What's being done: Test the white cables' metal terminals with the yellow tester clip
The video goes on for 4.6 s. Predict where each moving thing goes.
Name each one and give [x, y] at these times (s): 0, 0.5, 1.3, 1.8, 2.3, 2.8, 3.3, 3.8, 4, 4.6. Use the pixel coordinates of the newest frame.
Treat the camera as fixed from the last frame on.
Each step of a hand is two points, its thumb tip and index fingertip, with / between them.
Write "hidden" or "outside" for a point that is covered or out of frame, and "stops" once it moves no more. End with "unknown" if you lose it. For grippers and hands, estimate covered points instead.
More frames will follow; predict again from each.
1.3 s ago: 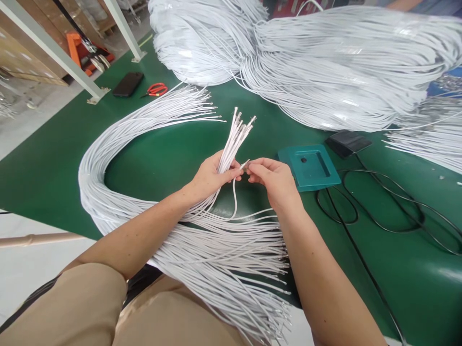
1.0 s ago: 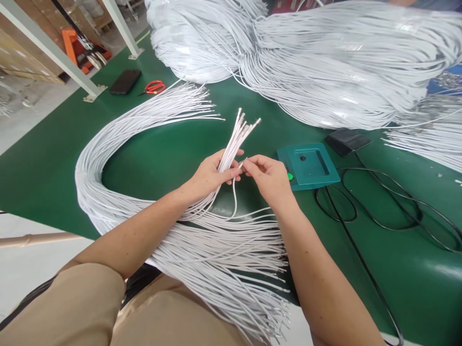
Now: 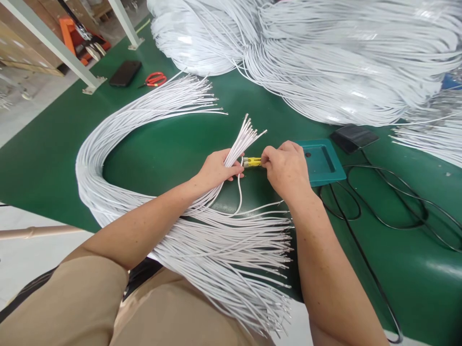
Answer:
bunch of white cables: [235, 152] [234, 152] [232, 148] [226, 145] [230, 146] [232, 146] [234, 152] stops
left hand: [245, 170]/[244, 158] [244, 170]/[243, 159] [245, 166]/[240, 160] [243, 163]/[232, 156] [247, 170]/[234, 160] [247, 169]/[235, 161] [247, 170]/[248, 156] [247, 170]/[243, 163] [248, 173]/[242, 166] [244, 168]/[245, 160]
right hand: [272, 159]/[262, 164] [285, 150]/[294, 134] [244, 164]/[245, 175] [244, 161]/[243, 164] [244, 158]/[245, 161] [245, 160]/[241, 154] [249, 161]/[252, 167] [254, 150]/[252, 162] [246, 153]/[251, 165] [262, 159]/[258, 156]

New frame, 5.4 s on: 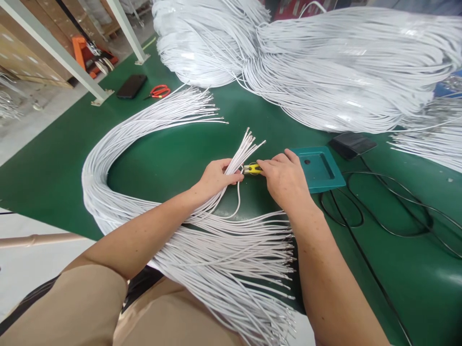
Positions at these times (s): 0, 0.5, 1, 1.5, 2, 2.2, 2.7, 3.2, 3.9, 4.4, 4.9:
left hand: [243, 177]/[241, 174] [244, 178]/[240, 175] [243, 171]/[239, 159] [245, 173]/[240, 169] [246, 172]/[236, 168] [248, 177]/[238, 170] [249, 174]/[237, 169] [247, 175]/[245, 162] [245, 172]/[245, 164] [245, 175]/[242, 165] [245, 176]/[244, 168]
right hand: [268, 169]/[258, 164] [281, 159]/[286, 143] [228, 195]/[228, 196] [250, 164]/[250, 177] [244, 165]/[245, 168] [243, 166]/[246, 170] [247, 168]/[244, 162] [248, 166]/[247, 167] [252, 167]/[247, 172] [269, 169]/[260, 172] [281, 159]/[284, 148]

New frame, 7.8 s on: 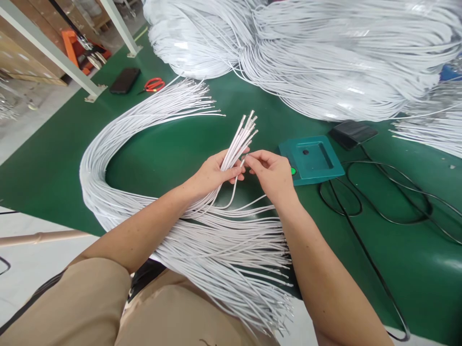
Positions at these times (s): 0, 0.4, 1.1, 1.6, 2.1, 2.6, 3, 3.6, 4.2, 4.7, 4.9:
bunch of white cables: [232, 155] [229, 152] [232, 153] [231, 154] [232, 157] [229, 151] [225, 152] [222, 170] [226, 164] [219, 162] [218, 162]
left hand: [246, 169]/[247, 151] [242, 167]/[242, 155] [245, 171]/[241, 159] [243, 170]/[239, 158] [244, 171]/[239, 160] [240, 167]/[238, 159] [239, 164]/[238, 156] [238, 178]/[231, 169] [233, 171]/[231, 168] [228, 167]/[225, 164] [227, 170]/[224, 166]
right hand: [246, 157]/[244, 163] [257, 158]/[252, 155] [252, 157]/[248, 164] [267, 160]/[258, 160] [267, 156]/[265, 153] [257, 160]/[254, 153] [230, 208]/[234, 208] [294, 233]/[291, 233] [326, 247]/[325, 260] [327, 246]/[323, 250] [328, 247]/[323, 249]

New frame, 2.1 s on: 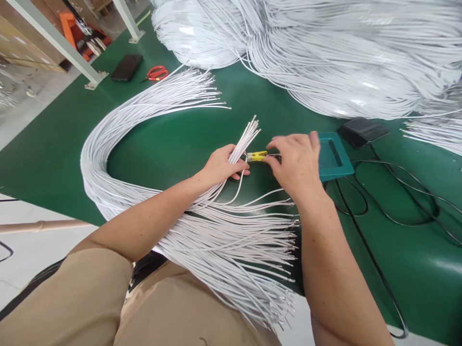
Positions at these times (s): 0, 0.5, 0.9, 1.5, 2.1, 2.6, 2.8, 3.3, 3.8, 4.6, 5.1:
bunch of white cables: [238, 151] [235, 145] [232, 145] [227, 164] [231, 158] [224, 156] [224, 156] [222, 159] [217, 155] [218, 158] [217, 143]
left hand: [249, 166]/[245, 155] [247, 162]/[244, 153] [246, 159]/[245, 150] [244, 173]/[237, 164] [239, 165]/[237, 163] [234, 162]/[230, 158] [233, 164]/[229, 161] [234, 164]/[229, 160] [230, 156]/[225, 156] [235, 161]/[228, 156] [235, 148]/[228, 145]
right hand: [275, 151]/[272, 148] [265, 155]/[262, 148] [234, 203]/[238, 203] [299, 231]/[295, 230] [331, 245]/[328, 258] [331, 244]/[326, 249] [332, 246]/[326, 247] [336, 249]/[328, 247] [333, 278]/[316, 285] [210, 299]/[205, 288] [257, 210]/[256, 195]

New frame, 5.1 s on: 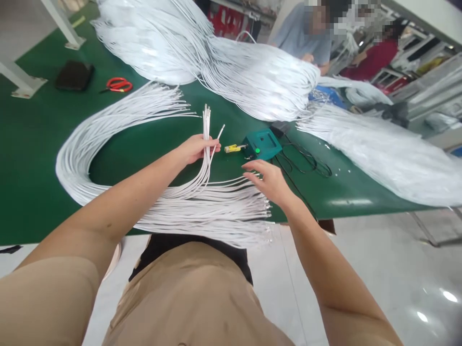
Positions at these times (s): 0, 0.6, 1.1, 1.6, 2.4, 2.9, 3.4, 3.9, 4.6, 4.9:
bunch of white cables: [206, 139] [214, 131] [213, 132] [213, 129] [218, 131] [215, 128] [214, 129] [210, 132] stops
yellow tester clip: [232, 148] [232, 148] [232, 148] [232, 148] [232, 148] [232, 148] [232, 148] [226, 141] stops
left hand: [220, 141]/[214, 141] [228, 136]/[220, 135] [226, 137]/[219, 137] [226, 136]/[220, 135] [228, 139]/[221, 137] [228, 136]/[224, 132] [225, 137]/[226, 129] [221, 142]/[219, 135] [219, 145]/[219, 140] [218, 145]/[218, 140]
right hand: [246, 174]/[241, 167] [252, 137]/[252, 127] [245, 128]/[248, 130] [223, 129]/[224, 133] [233, 122]/[227, 133] [231, 125]/[227, 132] [228, 131]/[226, 136] [236, 138]/[231, 140] [235, 138]/[232, 138] [244, 131]/[245, 125]

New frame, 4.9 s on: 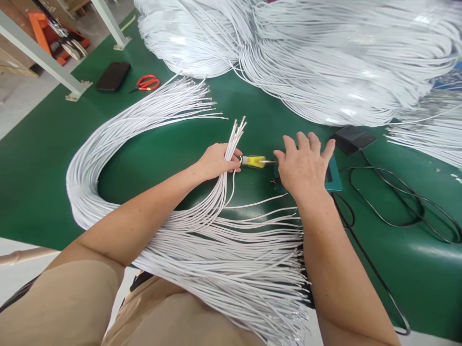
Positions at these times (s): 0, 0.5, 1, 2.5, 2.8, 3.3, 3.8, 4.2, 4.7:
left hand: [239, 166]/[240, 158] [243, 157]/[243, 145] [258, 171]/[246, 162] [255, 159]/[249, 147] [255, 159]/[254, 147] [244, 163]/[241, 152] [242, 166]/[242, 155] [243, 168]/[243, 157] [244, 161]/[243, 146]
right hand: [281, 149]/[285, 138] [231, 193]/[230, 197] [257, 146]/[260, 152] [259, 144]/[252, 152] [258, 150]/[253, 160] [264, 162]/[259, 161] [268, 160]/[262, 163] [279, 150]/[284, 143] [236, 178]/[236, 178]

